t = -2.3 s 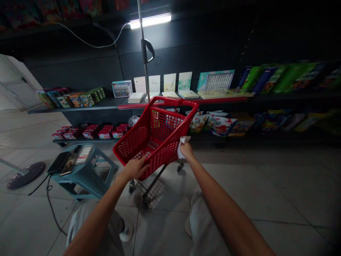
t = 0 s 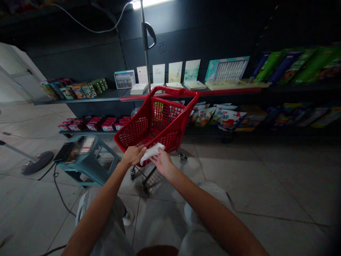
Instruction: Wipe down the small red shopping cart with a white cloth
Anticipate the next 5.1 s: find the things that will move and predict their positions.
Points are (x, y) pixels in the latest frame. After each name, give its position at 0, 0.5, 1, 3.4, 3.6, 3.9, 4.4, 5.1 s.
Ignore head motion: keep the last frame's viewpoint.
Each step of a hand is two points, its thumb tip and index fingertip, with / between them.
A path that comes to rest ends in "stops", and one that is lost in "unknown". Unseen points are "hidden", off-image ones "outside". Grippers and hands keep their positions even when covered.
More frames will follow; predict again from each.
white cloth: (152, 151) (195, 126) (165, 136) (159, 148) (162, 137) (152, 142) (169, 131) (186, 119)
left hand: (146, 148)/(143, 152) (149, 155)/(145, 154) (147, 151)/(143, 153) (146, 151)/(143, 156) (146, 151)/(143, 156) (144, 154)/(139, 157) (140, 153)/(136, 159) (126, 152)/(127, 155)
right hand: (157, 149)/(155, 147) (195, 126)/(191, 124) (159, 143)/(156, 141) (156, 152)/(155, 150) (156, 147)/(152, 142) (145, 153)/(138, 144) (164, 141)/(156, 135) (181, 130)/(174, 123)

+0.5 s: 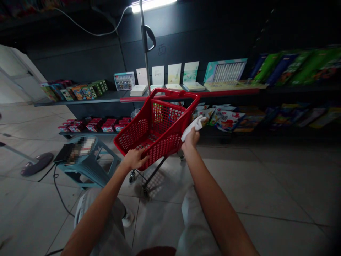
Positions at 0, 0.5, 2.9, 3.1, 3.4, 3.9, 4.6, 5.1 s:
small red shopping cart: (157, 129) (157, 129) (156, 129) (157, 128) (158, 128) (158, 131) (153, 133) (150, 134)
white cloth: (194, 127) (164, 137) (158, 148) (161, 138) (151, 142) (168, 132) (185, 120) (181, 121)
left hand: (149, 156)/(144, 155) (147, 151)/(143, 154) (146, 152)/(142, 157) (146, 152)/(142, 156) (143, 155)/(139, 158) (140, 154)/(135, 159) (126, 152)/(127, 155) (118, 150)/(122, 148)
right hand: (193, 127)/(190, 125) (158, 144)/(155, 141) (156, 152)/(155, 151) (155, 147)/(151, 142) (145, 154)/(137, 145) (163, 142)/(156, 136) (180, 131)/(173, 123) (174, 131)/(168, 125)

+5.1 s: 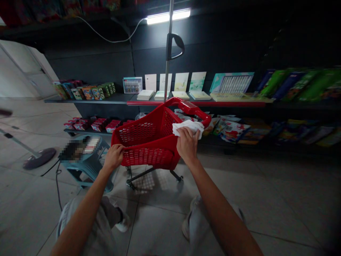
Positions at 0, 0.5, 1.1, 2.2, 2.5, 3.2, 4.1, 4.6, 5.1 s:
small red shopping cart: (156, 138) (156, 139) (155, 140) (155, 140) (155, 141) (154, 141) (148, 146) (150, 141) (150, 143)
white cloth: (188, 128) (188, 130) (188, 131) (187, 132) (188, 133) (188, 133) (190, 85) (169, 114) (170, 124)
left hand: (123, 151)/(126, 149) (135, 149)/(137, 144) (139, 149)/(140, 147) (139, 150)/(139, 149) (138, 150)/(139, 149) (139, 149)/(137, 150) (140, 149)/(136, 150) (145, 148)/(140, 149) (143, 150)/(138, 148)
right hand: (180, 137)/(175, 131) (179, 140)/(174, 132) (179, 141)/(173, 134) (178, 142)/(173, 135) (179, 144)/(173, 136) (179, 141)/(174, 135) (199, 89)/(199, 77) (172, 121)/(168, 117) (175, 131)/(171, 129)

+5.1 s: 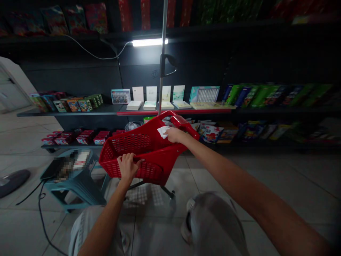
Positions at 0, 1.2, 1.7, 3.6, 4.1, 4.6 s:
small red shopping cart: (147, 151) (149, 148) (152, 149) (157, 140) (163, 139) (158, 138)
white cloth: (164, 132) (151, 148) (156, 148) (156, 147) (157, 150) (159, 154)
left hand: (141, 158)/(136, 158) (140, 157)/(139, 157) (139, 157)/(138, 159) (154, 161)/(150, 151) unknown
right hand: (169, 138)/(164, 136) (149, 157)/(143, 152) (156, 157)/(149, 152) (162, 156)/(156, 152) (162, 160)/(156, 157) (170, 159)/(164, 158)

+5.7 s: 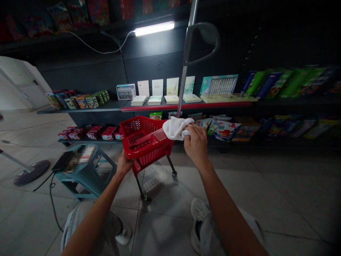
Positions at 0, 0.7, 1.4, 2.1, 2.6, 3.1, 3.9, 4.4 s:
small red shopping cart: (149, 141) (152, 141) (148, 143) (149, 142) (150, 142) (146, 142) (139, 143) (138, 139)
white cloth: (177, 128) (175, 129) (155, 132) (154, 132) (178, 125) (167, 128) (148, 133) (140, 136)
left hand: (134, 156)/(132, 150) (132, 156)/(130, 153) (131, 156)/(129, 151) (134, 158)/(130, 152) (133, 157)/(130, 152) (126, 154)/(111, 145) (133, 149)/(132, 138) (124, 143)/(121, 135)
right hand: (187, 133)/(182, 131) (182, 135)/(177, 128) (155, 138)/(153, 135) (156, 140)/(152, 133) (178, 130)/(177, 127) (169, 132)/(169, 135) (156, 140)/(156, 144) (149, 146)/(143, 139)

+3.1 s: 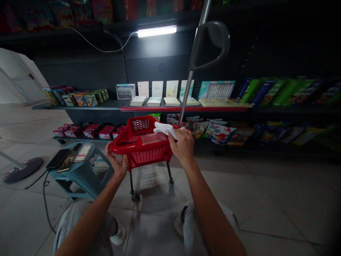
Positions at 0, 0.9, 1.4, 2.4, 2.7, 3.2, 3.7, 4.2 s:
small red shopping cart: (145, 142) (138, 143) (138, 139) (139, 141) (136, 141) stops
white cloth: (166, 129) (148, 133) (140, 136) (168, 138) (177, 147) (134, 102) (121, 132) (138, 138)
left hand: (125, 154)/(110, 144) (132, 149)/(132, 138) (123, 143)/(121, 134) (128, 146)/(130, 138) (128, 145)/(128, 143) (125, 145)/(127, 144) (121, 147)/(121, 145) (112, 144)/(115, 142)
right hand: (169, 133)/(168, 136) (155, 140)/(155, 144) (148, 146)/(143, 139) (167, 133)/(167, 133) (178, 135)/(178, 141) (132, 108)/(130, 99) (123, 144)/(120, 131) (141, 143)/(136, 139)

